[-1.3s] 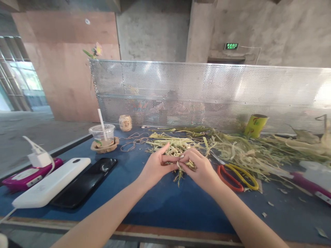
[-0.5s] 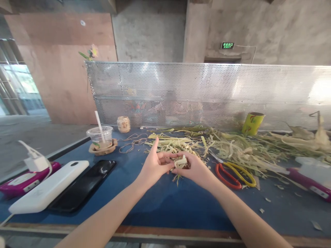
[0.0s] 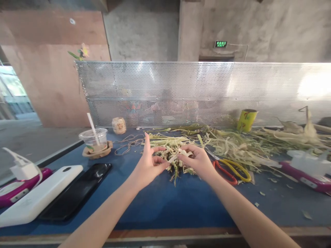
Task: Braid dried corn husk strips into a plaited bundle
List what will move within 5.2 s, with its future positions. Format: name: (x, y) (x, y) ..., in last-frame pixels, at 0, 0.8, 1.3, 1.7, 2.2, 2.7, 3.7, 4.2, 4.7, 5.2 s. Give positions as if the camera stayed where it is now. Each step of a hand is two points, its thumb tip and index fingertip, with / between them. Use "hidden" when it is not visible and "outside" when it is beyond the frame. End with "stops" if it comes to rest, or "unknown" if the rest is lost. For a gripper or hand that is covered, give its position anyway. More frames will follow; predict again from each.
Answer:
pale corn husk braid: (175, 157) (169, 163) (175, 163) (172, 163) (173, 159) (173, 161) (169, 161) (173, 163) (170, 159) (171, 158)
left hand: (171, 163)/(145, 134) (167, 152)/(146, 131) (171, 163)/(158, 135) (168, 165)/(160, 136) (176, 165)/(159, 139) (176, 168)/(158, 140) (174, 163)/(160, 136) (173, 163)/(160, 138) (172, 160)/(155, 135) (169, 157)/(149, 136)
right hand: (176, 156)/(177, 156) (167, 165)/(172, 173) (169, 164)/(175, 165) (170, 163)/(173, 168) (170, 164)/(177, 160) (170, 161)/(175, 163) (172, 159)/(173, 160) (178, 155)/(175, 151) (171, 162)/(174, 162) (176, 159)/(181, 165)

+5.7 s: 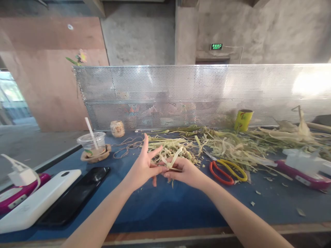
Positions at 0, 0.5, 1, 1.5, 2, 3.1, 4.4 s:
left hand: (166, 165)/(143, 134) (171, 169)/(152, 146) (166, 160)/(152, 137) (166, 158)/(158, 137) (166, 157)/(149, 137) (166, 154)/(156, 139) (173, 163)/(155, 138)
right hand: (165, 174)/(161, 165) (169, 159)/(170, 160) (171, 154)/(169, 164) (162, 169)/(167, 173) (169, 159)/(169, 167) (165, 166)/(166, 168) (171, 158)/(168, 161)

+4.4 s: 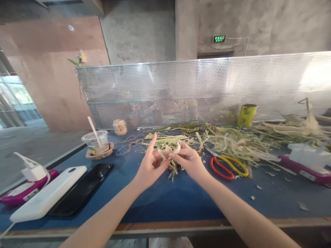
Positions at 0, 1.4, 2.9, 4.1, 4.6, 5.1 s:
pale corn husk braid: (170, 154) (167, 154) (168, 161) (166, 157) (165, 156) (166, 153)
left hand: (171, 158)/(155, 134) (167, 155)/(150, 137) (166, 158)/(155, 134) (167, 156)/(152, 140) (167, 156)/(153, 142) (165, 155)/(149, 135)
right hand: (170, 154)/(167, 157) (174, 161)/(188, 166) (165, 161)/(167, 165) (172, 157)/(167, 144) (168, 166)/(163, 167) (169, 156)/(170, 156)

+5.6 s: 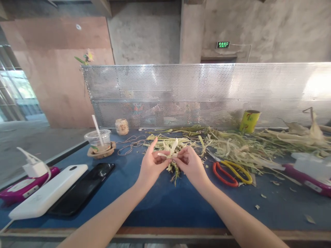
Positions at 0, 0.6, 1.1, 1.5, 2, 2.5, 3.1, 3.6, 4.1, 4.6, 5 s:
pale corn husk braid: (171, 156) (167, 156) (172, 159) (173, 160) (174, 158) (165, 166) (173, 164) stops
left hand: (172, 158)/(156, 138) (169, 159)/(156, 147) (174, 161)/(157, 144) (175, 161)/(159, 142) (175, 160)/(160, 143) (176, 166)/(161, 145) (175, 162)/(165, 145) (176, 165)/(167, 148) (171, 175)/(169, 148) (175, 171)/(166, 143) (175, 169)/(165, 138)
right hand: (174, 159)/(179, 157) (175, 167)/(170, 169) (175, 163)/(172, 163) (173, 161)/(185, 153) (175, 159)/(176, 158) (175, 166)/(165, 164) (175, 165)/(172, 161) (177, 165)/(171, 167) (177, 169)/(176, 171) (178, 167)/(175, 161) (180, 168)/(173, 162)

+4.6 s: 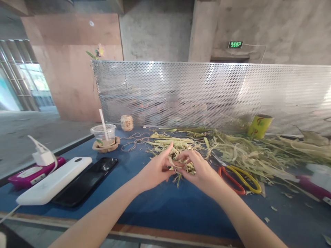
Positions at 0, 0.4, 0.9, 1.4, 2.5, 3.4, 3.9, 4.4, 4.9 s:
pale corn husk braid: (175, 165) (177, 165) (180, 163) (181, 162) (187, 160) (181, 162) (177, 163) (180, 157) (181, 161)
left hand: (178, 172)/(170, 142) (179, 170)/(170, 137) (179, 165)/(162, 132) (179, 165)/(163, 133) (177, 171)/(168, 152) (173, 164)/(165, 135) (171, 159)/(160, 134) (167, 156)/(160, 132) (173, 158)/(163, 130)
right hand: (182, 169)/(179, 162) (184, 169)/(177, 162) (182, 169)/(178, 162) (183, 166)/(177, 160) (183, 168)/(182, 159) (179, 167)/(180, 156) (178, 168)/(187, 172) (188, 157)/(192, 162) (187, 157)/(193, 164)

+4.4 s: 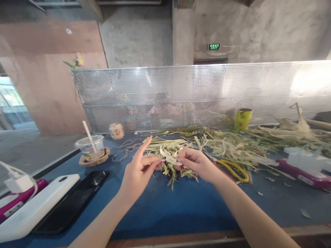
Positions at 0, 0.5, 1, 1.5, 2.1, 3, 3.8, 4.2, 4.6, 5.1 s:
pale corn husk braid: (170, 160) (172, 164) (171, 165) (168, 161) (173, 169) (171, 162) (169, 162) (169, 166) (166, 162) (164, 166)
left hand: (158, 161)/(148, 138) (163, 162)/(151, 136) (165, 166)/(153, 139) (164, 165)/(148, 139) (160, 156)/(148, 137) (166, 164)/(157, 153) (170, 164)/(151, 147) (167, 162)/(154, 152) (166, 163)/(158, 155) (168, 167)/(154, 148)
right hand: (178, 159)/(182, 164) (177, 159)/(183, 165) (174, 173)/(178, 159) (174, 164)/(178, 163) (176, 159)/(181, 161) (177, 167)/(169, 170) (171, 163)/(176, 163) (170, 164)/(175, 165) (172, 170)/(165, 169) (171, 168)/(168, 172)

